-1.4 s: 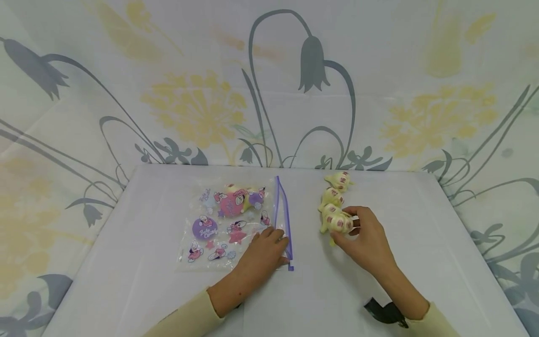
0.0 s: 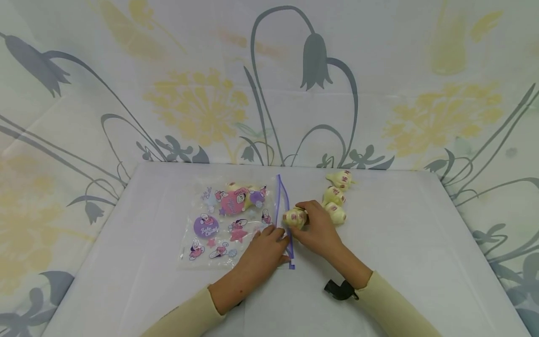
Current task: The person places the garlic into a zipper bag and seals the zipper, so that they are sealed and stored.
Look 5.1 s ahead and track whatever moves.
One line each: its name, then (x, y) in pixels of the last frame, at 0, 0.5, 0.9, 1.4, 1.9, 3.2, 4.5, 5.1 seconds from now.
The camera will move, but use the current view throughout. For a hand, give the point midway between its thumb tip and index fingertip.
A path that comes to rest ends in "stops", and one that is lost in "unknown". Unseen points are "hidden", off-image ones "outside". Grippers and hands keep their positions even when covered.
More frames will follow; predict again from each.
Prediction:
garlic bulb: (296, 218) (287, 213) (280, 210) (275, 206) (270, 202) (264, 199) (258, 197) (258, 197)
right hand: (296, 217) (289, 211) (281, 208) (277, 203) (274, 207) (277, 206) (297, 205) (325, 209)

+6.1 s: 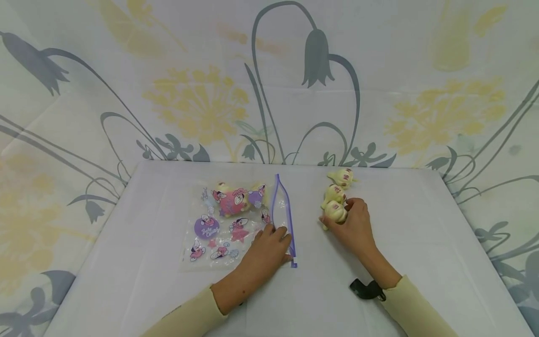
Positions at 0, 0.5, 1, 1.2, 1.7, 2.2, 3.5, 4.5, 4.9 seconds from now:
garlic bulb: (334, 213) (334, 214) (329, 215) (327, 216) (320, 216) (314, 216) (295, 215) (286, 211) (284, 211)
right hand: (337, 210) (336, 213) (331, 215) (329, 216) (323, 217) (317, 217) (297, 216) (291, 209) (291, 208)

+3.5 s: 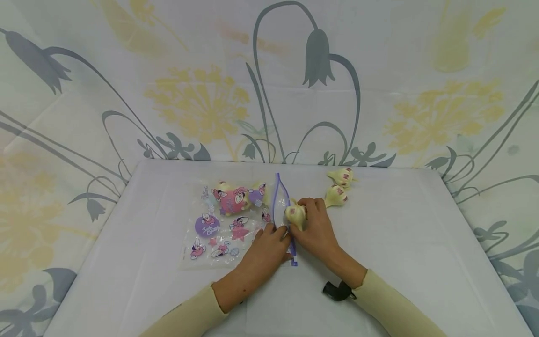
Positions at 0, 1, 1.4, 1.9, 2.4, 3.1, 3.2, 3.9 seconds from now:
garlic bulb: (296, 214) (286, 210) (284, 210) (280, 207) (274, 205) (264, 205) (263, 205) (257, 204)
right hand: (297, 215) (291, 208) (291, 207) (287, 205) (280, 203) (273, 207) stops

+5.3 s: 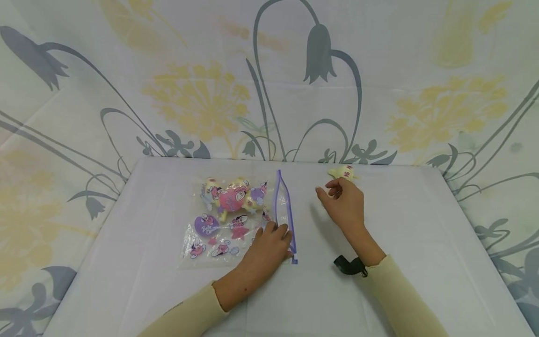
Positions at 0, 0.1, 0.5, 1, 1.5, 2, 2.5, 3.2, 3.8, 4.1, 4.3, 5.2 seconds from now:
garlic bulb: hidden hidden (337, 192) (338, 192) (339, 191) (340, 192) (338, 191) (329, 192) (322, 195) (316, 197) (313, 198) (296, 202)
right hand: (323, 189) (329, 186) (341, 186) (341, 191) (343, 190) (343, 190) (339, 187) (327, 189) (319, 189) (314, 193) (313, 194) (294, 200)

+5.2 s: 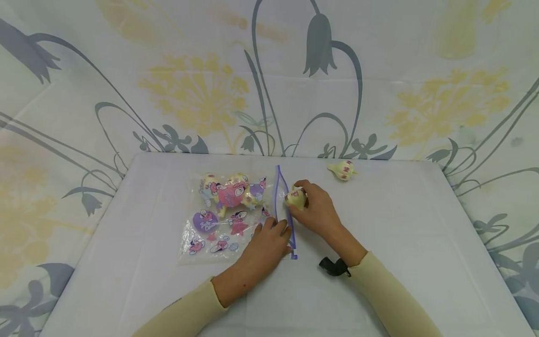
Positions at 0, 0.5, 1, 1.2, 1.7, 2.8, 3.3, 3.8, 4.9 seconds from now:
garlic bulb: (296, 198) (287, 200) (283, 198) (279, 197) (274, 195) (265, 192) (261, 190) hidden hidden
right hand: (294, 196) (286, 197) (281, 196) (280, 194) (278, 190) (276, 194) (274, 191) (273, 191) (328, 168)

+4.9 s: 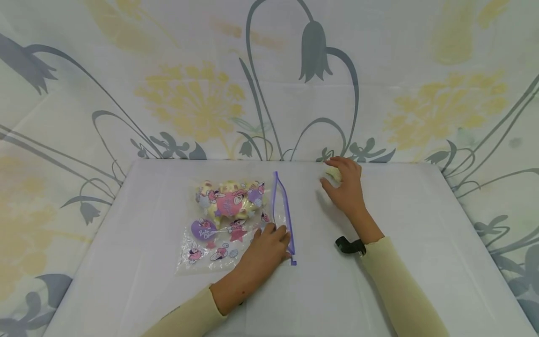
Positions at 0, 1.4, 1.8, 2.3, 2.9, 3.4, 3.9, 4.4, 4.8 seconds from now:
clear zipper bag with cartoon prints: (235, 223) (240, 218) (241, 216) stops
garlic bulb: (336, 173) (341, 174) (343, 173) (336, 174) (320, 184) (310, 195) (302, 201) (293, 204) (287, 205)
right hand: (326, 171) (343, 171) (344, 171) (338, 173) (321, 184) (311, 194) (304, 199) (295, 201) (291, 202)

